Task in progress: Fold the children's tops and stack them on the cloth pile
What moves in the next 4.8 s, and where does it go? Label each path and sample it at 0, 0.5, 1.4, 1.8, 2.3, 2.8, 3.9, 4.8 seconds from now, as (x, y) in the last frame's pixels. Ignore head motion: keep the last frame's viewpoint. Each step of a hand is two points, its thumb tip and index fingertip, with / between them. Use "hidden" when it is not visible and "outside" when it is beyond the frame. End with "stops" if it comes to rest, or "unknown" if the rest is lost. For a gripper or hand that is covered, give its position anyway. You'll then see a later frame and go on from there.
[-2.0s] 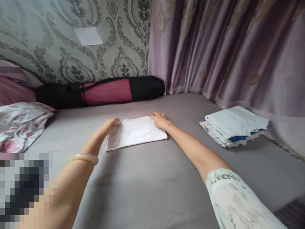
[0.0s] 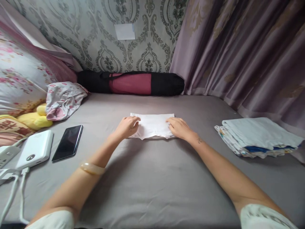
left hand: (138, 124)/(141, 123) (153, 122)/(151, 117) (152, 122)/(151, 117) (154, 124)/(152, 118) (148, 121)/(142, 116) (141, 119)/(136, 116) (125, 114)/(128, 110) (122, 115)/(123, 111)
right hand: (171, 125)/(165, 123) (155, 123)/(153, 117) (156, 122)/(155, 116) (158, 122)/(157, 117) (162, 121)/(162, 116) unknown

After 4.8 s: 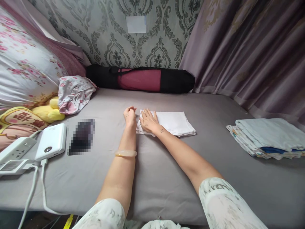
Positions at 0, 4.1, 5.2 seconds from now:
white children's top: (167, 123) (292, 126) (272, 131)
left hand: (134, 111)/(134, 107) (280, 122)/(262, 125) (270, 141)/(254, 137)
right hand: (141, 118)/(143, 112) outside (295, 127)/(302, 125)

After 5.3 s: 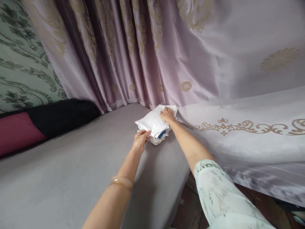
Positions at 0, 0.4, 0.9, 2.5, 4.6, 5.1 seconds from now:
left hand: (153, 131)/(148, 133) (153, 131)/(148, 133) (147, 136)/(144, 135) (37, 184)/(35, 189) outside unknown
right hand: (162, 112)/(165, 109) (162, 112)/(166, 113) (143, 122)/(145, 118) (63, 182)/(65, 172) (60, 185)/(62, 174) (59, 182)/(53, 169)

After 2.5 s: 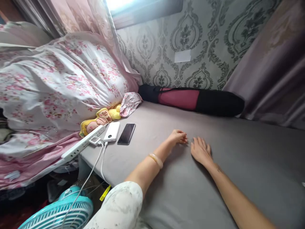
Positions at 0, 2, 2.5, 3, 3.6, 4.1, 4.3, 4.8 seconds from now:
pink patterned long-sleeved top: (130, 102) (150, 107) (166, 119) (189, 135) (214, 149) (220, 145) (222, 145) (222, 143)
left hand: (189, 134)/(187, 135) (149, 105)/(150, 105) unknown
right hand: (194, 144)/(194, 138) (193, 144)/(194, 138) (195, 143)/(196, 133) (207, 138)/(203, 136) (236, 152)/(235, 153) (228, 133)/(229, 137) (236, 131)/(237, 136) (231, 134)/(233, 141)

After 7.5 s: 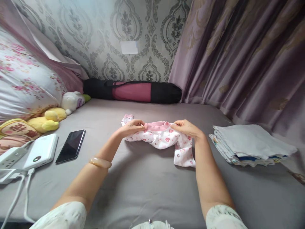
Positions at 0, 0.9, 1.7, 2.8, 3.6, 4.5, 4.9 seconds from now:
pink patterned long-sleeved top: (160, 137) (152, 117) (154, 107) (158, 124) (148, 155) (147, 141) (148, 142)
left hand: (148, 129)/(146, 129) (124, 89)/(124, 91) (127, 67)/(125, 69) (111, 79)/(114, 78) (134, 119)/(135, 120) (135, 112)/(135, 114) (145, 112)/(143, 114)
right hand: (170, 126)/(172, 130) (185, 103)/(191, 105) (194, 72)/(194, 77) (203, 86)/(202, 93) (169, 121)/(169, 123) (164, 114)/(167, 114) (157, 114)/(158, 114)

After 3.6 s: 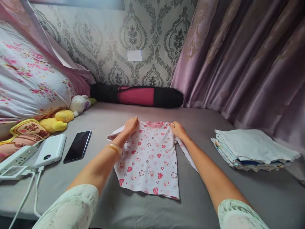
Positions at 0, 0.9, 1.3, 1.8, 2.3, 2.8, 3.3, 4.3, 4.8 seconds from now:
pink patterned long-sleeved top: (150, 158) (150, 144) (151, 145) (153, 143) (148, 139) (148, 138) (148, 140) (147, 140) (152, 143)
left hand: (137, 122)/(138, 123) (139, 116)/(138, 117) (148, 115)/(146, 117) (153, 117)/(153, 117) (171, 125)/(172, 124) (174, 126)/(174, 123) (175, 128)/(175, 124) (175, 128)/(175, 124) (163, 125)/(164, 122)
right hand: (171, 124)/(171, 127) (167, 118)/(169, 118) (159, 117)/(160, 118) (179, 123)/(177, 124) (197, 145)/(200, 147) (207, 123)/(207, 122) (197, 125)/(200, 125) (191, 127)/(193, 125) (177, 124)/(177, 120)

